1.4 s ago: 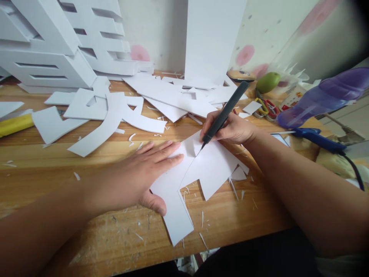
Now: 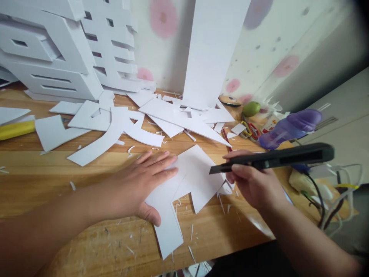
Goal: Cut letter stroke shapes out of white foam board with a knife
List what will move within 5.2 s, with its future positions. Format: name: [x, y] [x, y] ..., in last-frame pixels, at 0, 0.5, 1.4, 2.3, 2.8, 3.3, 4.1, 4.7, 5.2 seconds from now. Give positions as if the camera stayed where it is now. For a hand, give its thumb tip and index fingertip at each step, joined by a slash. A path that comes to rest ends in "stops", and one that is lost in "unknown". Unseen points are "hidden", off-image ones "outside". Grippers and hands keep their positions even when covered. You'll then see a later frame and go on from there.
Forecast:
black utility knife: [274, 159] [246, 183] [243, 189] [249, 195] [251, 200] [258, 207] [271, 223] [288, 251] [271, 180]
left hand: [159, 225]/[176, 170] [166, 220]/[183, 183] [164, 217]/[182, 182] [165, 215]/[181, 180] [165, 215]/[181, 179] [171, 212]/[181, 180] [170, 213]/[181, 180] unknown
right hand: [233, 166]/[229, 156] [204, 173]/[205, 164] [202, 177]/[202, 171] [205, 183]/[205, 176] [208, 185]/[207, 180] [213, 190]/[211, 185] [219, 199]/[216, 192] [226, 213]/[223, 203] [224, 177]/[223, 172]

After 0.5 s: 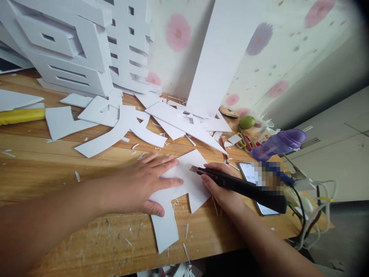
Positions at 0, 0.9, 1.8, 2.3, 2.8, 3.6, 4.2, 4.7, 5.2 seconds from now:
black utility knife: [240, 187] [237, 192] [242, 199] [244, 203] [250, 209] [260, 224] [273, 248] [262, 186] [242, 185]
left hand: [164, 217]/[182, 183] [162, 214]/[181, 183] [163, 213]/[180, 180] [163, 213]/[180, 180] [168, 210]/[180, 181] [168, 211]/[180, 181] unknown
right hand: [202, 176]/[204, 168] [201, 179]/[201, 173] [203, 185]/[203, 179] [206, 187]/[205, 182] [210, 192]/[208, 187] [215, 200]/[213, 194] [220, 214]/[218, 204] [221, 181]/[220, 176] [203, 178]/[204, 171]

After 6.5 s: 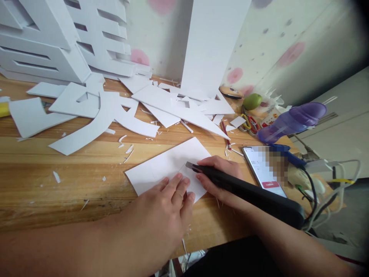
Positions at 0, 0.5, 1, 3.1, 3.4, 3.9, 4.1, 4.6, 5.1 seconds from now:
black utility knife: [244, 191] [274, 213] [282, 199] hidden hidden hidden hidden hidden hidden
large notched white foam board: [168, 170] [168, 170] [168, 170] [182, 198] [176, 204] [171, 206] [171, 207] [169, 204] [167, 200]
left hand: [186, 216]/[191, 196] [184, 211]/[191, 194] [176, 175]/[180, 176] [183, 198]/[190, 167] [181, 172]/[188, 161] [174, 168]/[188, 154] [173, 169]/[187, 154] [171, 171]/[183, 157] [167, 168]/[177, 165]
right hand: [198, 175]/[198, 168] [215, 190]/[212, 185] [221, 195]/[217, 191] unknown

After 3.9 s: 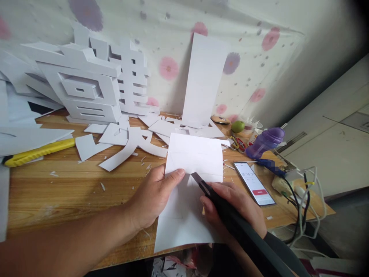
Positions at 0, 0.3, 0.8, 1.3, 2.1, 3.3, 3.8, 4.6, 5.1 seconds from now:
black utility knife: [239, 227] [238, 227] [230, 229] [229, 232] [225, 238] [230, 248] [235, 251] [250, 235] [247, 234]
large notched white foam board: [186, 191] [186, 191] [184, 191] [183, 189] hidden [177, 176] [178, 178] [187, 191] [186, 191]
left hand: [187, 167]/[193, 163] [187, 167]/[192, 163] [185, 169]/[190, 166] [183, 168]/[187, 170] unknown
right hand: [205, 199]/[212, 186] [206, 199]/[211, 187] [206, 200]/[210, 191] [204, 200]/[204, 192] [202, 207]/[201, 198] [208, 220]/[205, 213] [207, 218]/[205, 213] [203, 201]/[213, 189] [205, 201]/[213, 188]

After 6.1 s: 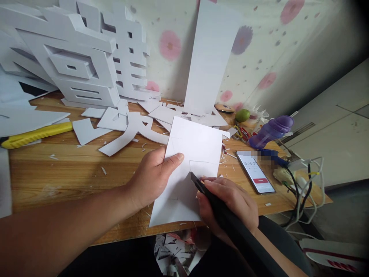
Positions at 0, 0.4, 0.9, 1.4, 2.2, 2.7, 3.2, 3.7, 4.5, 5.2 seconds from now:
black utility knife: [231, 225] [230, 229] [229, 233] [246, 229] [258, 179] [261, 188] [271, 201] [276, 219] [287, 220] hidden
large notched white foam board: [184, 172] [183, 172] [180, 166] [181, 169] [173, 170] [178, 172] [179, 171] [179, 171] [170, 161] [167, 168]
small angular white foam offcut: hidden hidden hidden hidden [189, 169] [197, 167] [199, 169] [199, 171] [207, 173] [203, 164]
left hand: [185, 152]/[186, 156] [184, 152]/[185, 156] [182, 146]/[183, 149] [183, 145]/[185, 145] [181, 150]/[180, 146] [183, 147]/[184, 141] [183, 147]/[187, 140] [181, 147]/[185, 138] [176, 139]/[178, 128] [176, 139]/[174, 137]
right hand: [203, 195]/[204, 187] [204, 199]/[202, 192] [203, 205]/[201, 199] [210, 200]/[209, 192] [226, 178]/[223, 178] [210, 178]/[206, 172] [209, 179]/[206, 175] [210, 180]/[206, 180] [220, 180]/[215, 179] unknown

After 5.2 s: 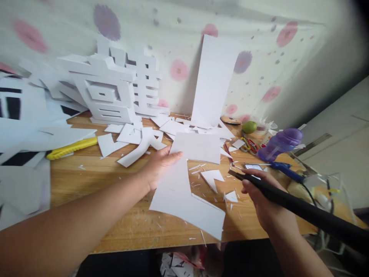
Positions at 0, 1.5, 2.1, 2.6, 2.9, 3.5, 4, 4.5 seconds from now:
black utility knife: hidden [256, 180] [252, 173] [239, 181] [220, 179] [207, 175] [207, 179] [211, 182]
large notched white foam board: [178, 179] [181, 178] [184, 183] [182, 180] [182, 181] [183, 189] [184, 193] [182, 189]
left hand: [186, 153]/[184, 150] [188, 154]/[187, 151] [193, 159]/[192, 154] [189, 154]/[187, 152] [188, 155]/[188, 152] [190, 157]/[191, 160] [193, 160]/[196, 160] [190, 158]/[196, 155]

